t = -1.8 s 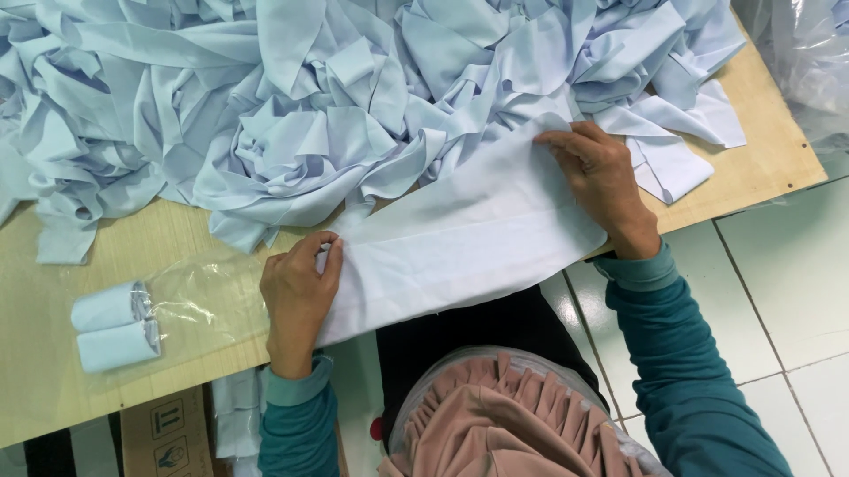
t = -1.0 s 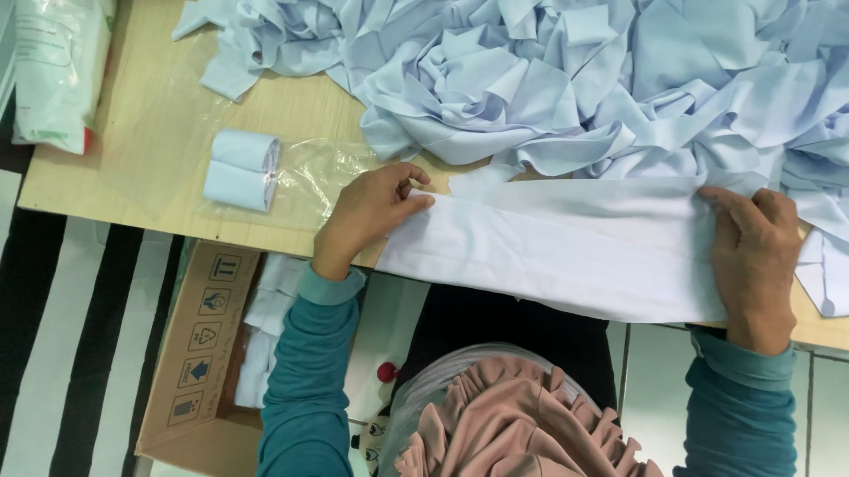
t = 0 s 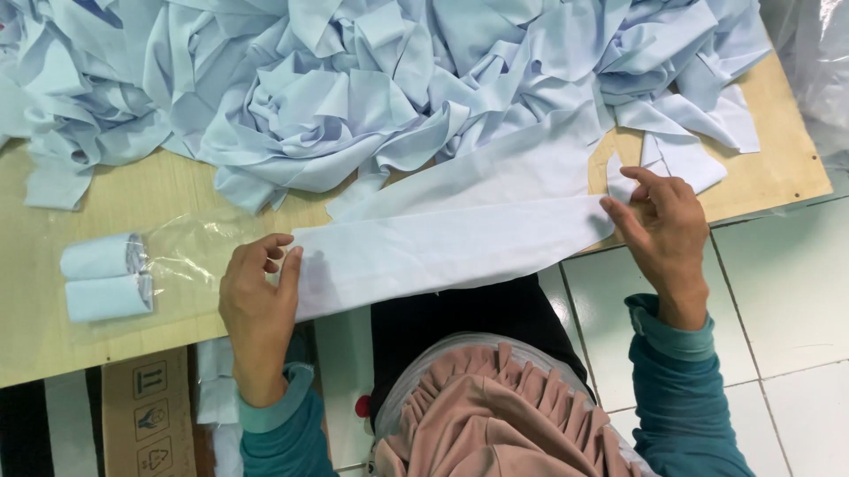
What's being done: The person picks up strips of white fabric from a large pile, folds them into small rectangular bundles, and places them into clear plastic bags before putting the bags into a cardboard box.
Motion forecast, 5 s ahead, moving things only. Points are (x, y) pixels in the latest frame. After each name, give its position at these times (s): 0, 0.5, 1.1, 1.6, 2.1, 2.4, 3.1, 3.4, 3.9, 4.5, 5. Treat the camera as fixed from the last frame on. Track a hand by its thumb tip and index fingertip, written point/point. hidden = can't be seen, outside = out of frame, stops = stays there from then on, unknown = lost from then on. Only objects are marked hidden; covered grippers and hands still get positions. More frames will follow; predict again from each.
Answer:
white fabric strip: (458, 236) (470, 225) (449, 227) (439, 225) (436, 230) (440, 220) (490, 208) (485, 211) (477, 224) (490, 222) (492, 225)
left hand: (294, 253)/(287, 242) (351, 271)/(339, 257) (299, 299)/(297, 290) (273, 334)/(273, 325) (301, 315)/(299, 306) (304, 292)/(303, 285) (359, 258)/(359, 253) (346, 268)/(345, 255) (314, 273)/(306, 261) (312, 280)/(309, 266) (321, 274)/(313, 271)
right hand: (608, 201)/(626, 174) (653, 168)/(654, 143) (645, 167)/(632, 151) (629, 169)/(624, 148) (605, 180)/(599, 158) (574, 179)/(594, 165) (614, 171)/(621, 155) (623, 167)/(632, 148) (615, 189)/(627, 190) (627, 178)/(643, 181) (624, 182)/(640, 178)

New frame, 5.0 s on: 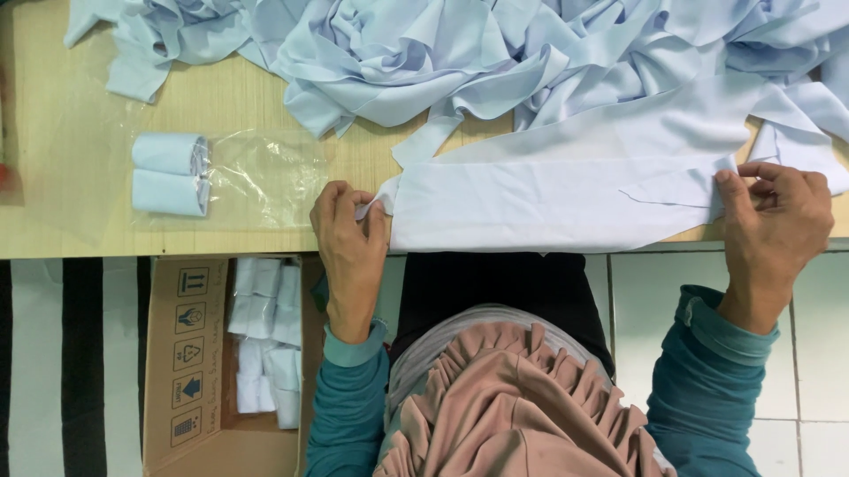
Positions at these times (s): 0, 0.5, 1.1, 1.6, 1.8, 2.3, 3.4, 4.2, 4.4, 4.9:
white fabric strip: (564, 189) (587, 188) (587, 188) (577, 187) (578, 187) (579, 190) (588, 183) (573, 177) stops
left hand: (377, 206)/(370, 201) (416, 203)/(422, 188) (390, 217)/(410, 211) (427, 249)/(451, 252) (441, 252)/(439, 253) (418, 245)/(431, 227) (420, 226)/(426, 213) (396, 193)/(389, 190) (414, 199)/(407, 192) (419, 211)/(414, 184)
right hand: (723, 171)/(744, 169) (759, 187)/(772, 177) (712, 224)/(713, 222) (661, 229)/(658, 239) (651, 235)/(657, 233) (656, 230)/(664, 228) (463, 218)/(444, 209) (443, 216)/(431, 210) (433, 214)/(427, 209) (433, 200)/(434, 194)

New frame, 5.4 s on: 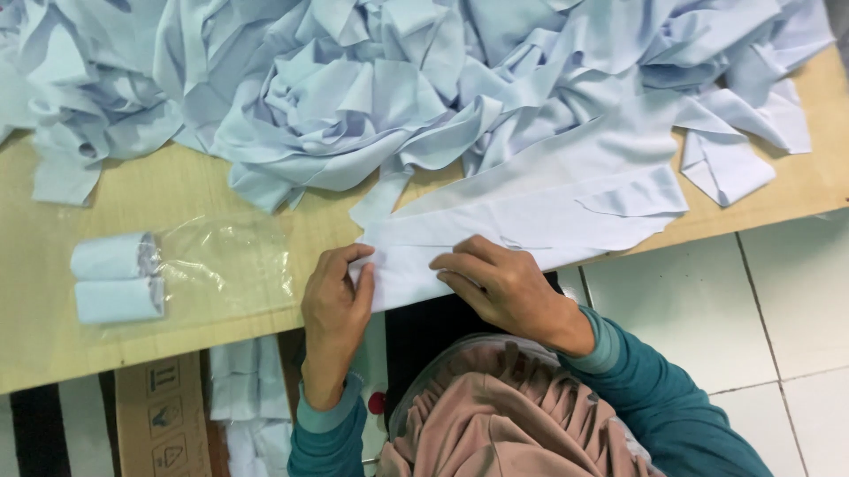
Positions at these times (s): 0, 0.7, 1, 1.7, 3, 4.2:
white fabric strip: (524, 216) (531, 214) (532, 212) (528, 212) (544, 234) (535, 233)
left hand: (367, 265)/(370, 252) (358, 263)/(362, 251) (358, 265)/(364, 250) (360, 261)/(371, 244) (361, 261)/(370, 244) (564, 247)/(586, 223)
right hand: (442, 270)/(434, 263) (604, 240)/(605, 231) (673, 171)/(678, 160) (649, 125)/(656, 114) (694, 227)/(702, 225) (680, 229)/(684, 226)

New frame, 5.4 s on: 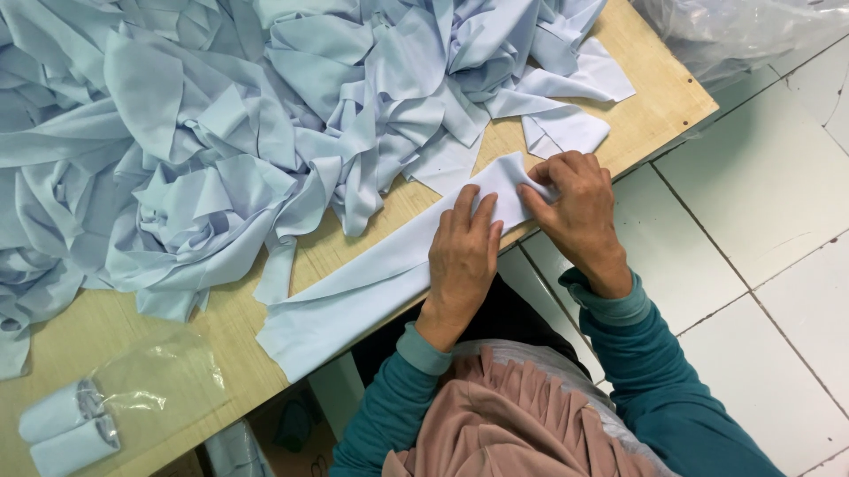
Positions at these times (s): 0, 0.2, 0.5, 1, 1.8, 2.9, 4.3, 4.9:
white fabric strip: (398, 265) (397, 266) (388, 274) (381, 282) (379, 284) (379, 287) (362, 295) (367, 294)
left hand: (499, 221)/(492, 197) (499, 224)/(494, 197) (499, 229)/(482, 183) (467, 206)/(445, 172) (452, 207)/(444, 180) (433, 203)/(429, 181) (425, 245)/(429, 227) (445, 248)/(435, 230)
right hand: (524, 188)/(535, 179) (519, 189)/(526, 179) (506, 212)/(506, 155) (488, 223)/(485, 178) (486, 248)/(476, 204) (477, 242)/(488, 229) (478, 251)/(458, 244) (499, 253)/(474, 243)

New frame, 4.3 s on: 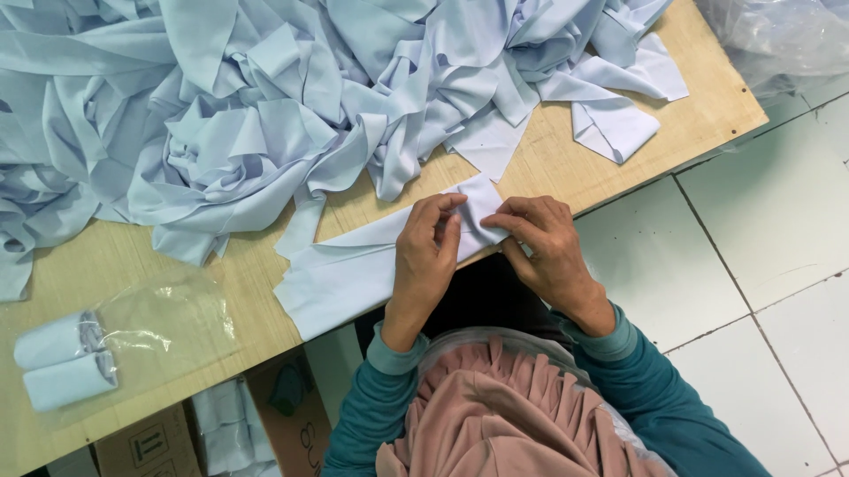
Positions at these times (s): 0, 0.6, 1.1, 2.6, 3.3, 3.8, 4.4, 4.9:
white fabric strip: (385, 258) (389, 258) (385, 255) (409, 246) (394, 247) (419, 227) stops
left hand: (455, 216)/(462, 199) (475, 222)/(466, 203) (496, 236)/(465, 201) (342, 250)/(337, 217) (311, 243)/(319, 247) (330, 244)/(353, 238) (336, 255)/(348, 257) (345, 234)/(391, 190)
right hand: (505, 231)/(487, 221) (527, 234)/(505, 220) (501, 235)/(492, 220) (477, 223)/(495, 182) (480, 213)/(497, 208) (496, 180)/(511, 179) (494, 179)/(509, 176) (495, 177)/(508, 172)

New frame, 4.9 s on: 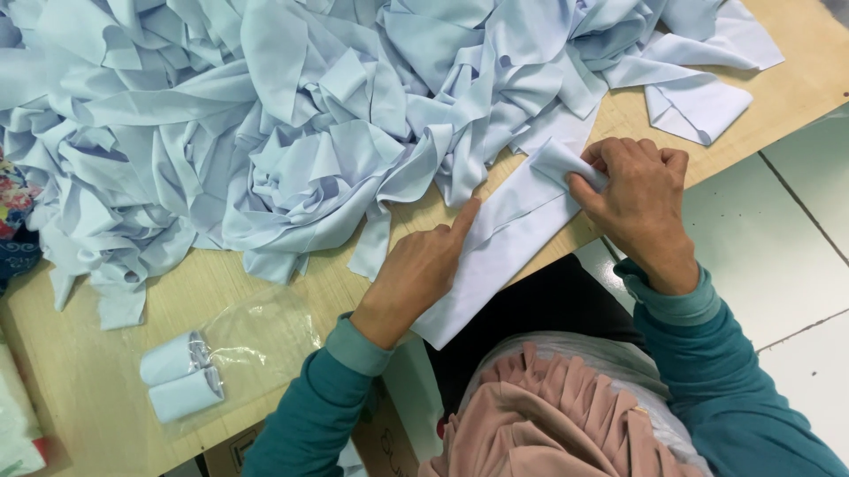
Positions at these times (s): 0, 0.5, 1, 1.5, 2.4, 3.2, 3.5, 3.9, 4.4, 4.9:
white fabric strip: (507, 238) (513, 236) (512, 239) (505, 246) (503, 246) (494, 259) (496, 262) (496, 261) (488, 265) (502, 248)
left hand: (429, 251)/(472, 203) (460, 258)/(497, 199) (464, 253)/(514, 201) (464, 251)/(516, 202) (464, 254)/(516, 211) (465, 258)/(493, 230) (462, 253)/(499, 216) (459, 259)/(492, 221) (461, 258)/(468, 233) (467, 239)/(486, 221)
right hand: (578, 179)/(592, 172) (571, 177)/(585, 167) (565, 176)/(580, 168) (547, 201)/(544, 187) (534, 209)/(547, 170) (535, 243)/(504, 207) (548, 257)/(512, 212) (547, 227)/(553, 200) (508, 239)/(527, 225) (518, 192)/(530, 175)

